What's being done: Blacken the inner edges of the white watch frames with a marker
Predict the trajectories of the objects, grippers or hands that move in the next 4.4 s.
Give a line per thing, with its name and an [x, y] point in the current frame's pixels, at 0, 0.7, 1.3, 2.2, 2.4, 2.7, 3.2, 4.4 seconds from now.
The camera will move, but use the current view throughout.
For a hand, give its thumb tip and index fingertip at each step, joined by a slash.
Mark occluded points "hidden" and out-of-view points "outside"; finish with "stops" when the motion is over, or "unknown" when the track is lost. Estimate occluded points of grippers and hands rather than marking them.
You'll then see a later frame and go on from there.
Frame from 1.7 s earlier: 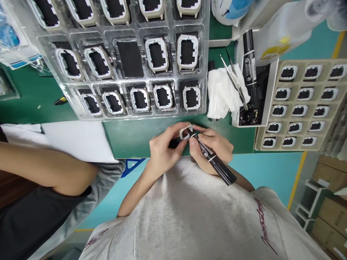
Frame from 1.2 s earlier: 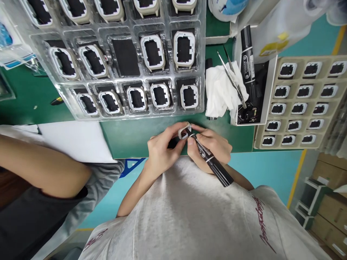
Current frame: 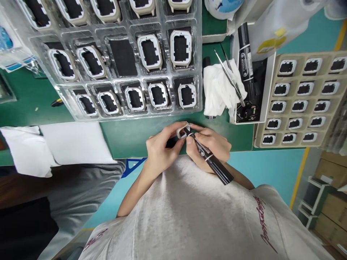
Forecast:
left hand: [183, 135]/[185, 125] [191, 138]/[183, 122] [192, 139]/[183, 122] [193, 139]/[183, 124] [191, 138]/[185, 124] [188, 137]/[186, 124] stops

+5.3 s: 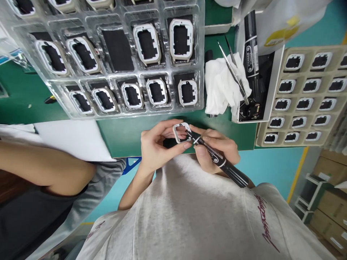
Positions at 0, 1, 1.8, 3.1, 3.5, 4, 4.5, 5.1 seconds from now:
black marker: [219, 160] [212, 156] [213, 155] [213, 156] [217, 160] [219, 162] [218, 162] [222, 150]
left hand: [195, 147]/[183, 123] [187, 136]/[186, 115] [185, 135]/[188, 119] [186, 135]/[188, 119] [192, 147]/[184, 118] [190, 148]/[186, 122] [187, 146]/[187, 125] [195, 146]/[186, 119]
right hand: [193, 147]/[200, 144] [189, 137]/[192, 139] [189, 136]/[191, 139] [189, 136]/[191, 139] [190, 145]/[197, 146] [194, 150]/[201, 147] [196, 149]/[200, 145] [196, 137]/[200, 137]

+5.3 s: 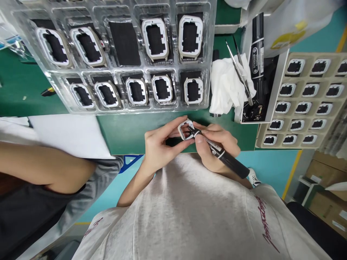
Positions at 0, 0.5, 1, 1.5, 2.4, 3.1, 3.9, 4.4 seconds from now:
black marker: [220, 153] [219, 153] [219, 153] [218, 153] [218, 153] [225, 162] [224, 159] [222, 157]
left hand: [196, 141]/[188, 117] [191, 136]/[193, 118] [191, 135]/[193, 118] [190, 135]/[191, 119] [190, 135]/[192, 119] [195, 152]/[189, 120] [198, 153]/[189, 119] [197, 146]/[188, 120]
right hand: [193, 136]/[198, 137] [193, 136]/[196, 137] [191, 134]/[196, 136] [191, 134]/[196, 137] [192, 134]/[195, 136] [201, 149]/[207, 146] [203, 149]/[215, 142] [199, 147]/[211, 140]

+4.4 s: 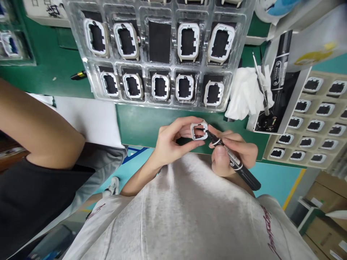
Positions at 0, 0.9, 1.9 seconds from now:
left hand: [208, 148]/[204, 120] [207, 147]/[198, 126] [207, 153]/[200, 124]
right hand: [211, 148]/[226, 143] [209, 151]/[219, 147] [205, 150]/[220, 147]

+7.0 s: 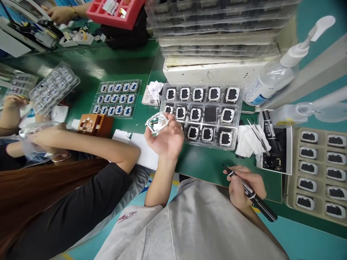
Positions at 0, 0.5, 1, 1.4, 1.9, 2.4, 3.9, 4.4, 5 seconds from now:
white watch frame: [157, 123] [205, 156] [214, 164] stops
left hand: [148, 125]/[172, 115] [210, 168]/[206, 150] [213, 168]/[218, 158] [213, 167]/[218, 159] [213, 167]/[218, 159] [213, 167]/[218, 159] [214, 167]/[217, 159] [213, 167]/[218, 159] [216, 170]/[217, 158]

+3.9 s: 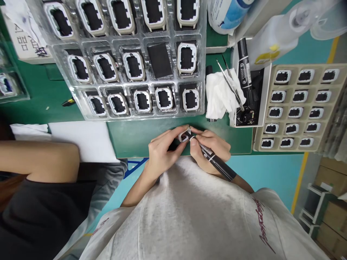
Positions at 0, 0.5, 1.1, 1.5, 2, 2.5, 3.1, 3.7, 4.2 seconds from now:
left hand: [186, 139]/[188, 128] [185, 138]/[188, 128] [189, 141]/[187, 128] [192, 144]/[186, 128] [187, 141]/[179, 118] [185, 140]/[183, 119] [183, 138]/[188, 122] [182, 137]/[189, 126] [181, 137]/[188, 126]
right hand: [191, 139]/[191, 144] [192, 140]/[191, 144] [192, 142]/[193, 146] [191, 143]/[193, 143] [191, 148]/[193, 137] [187, 142]/[189, 141] stops

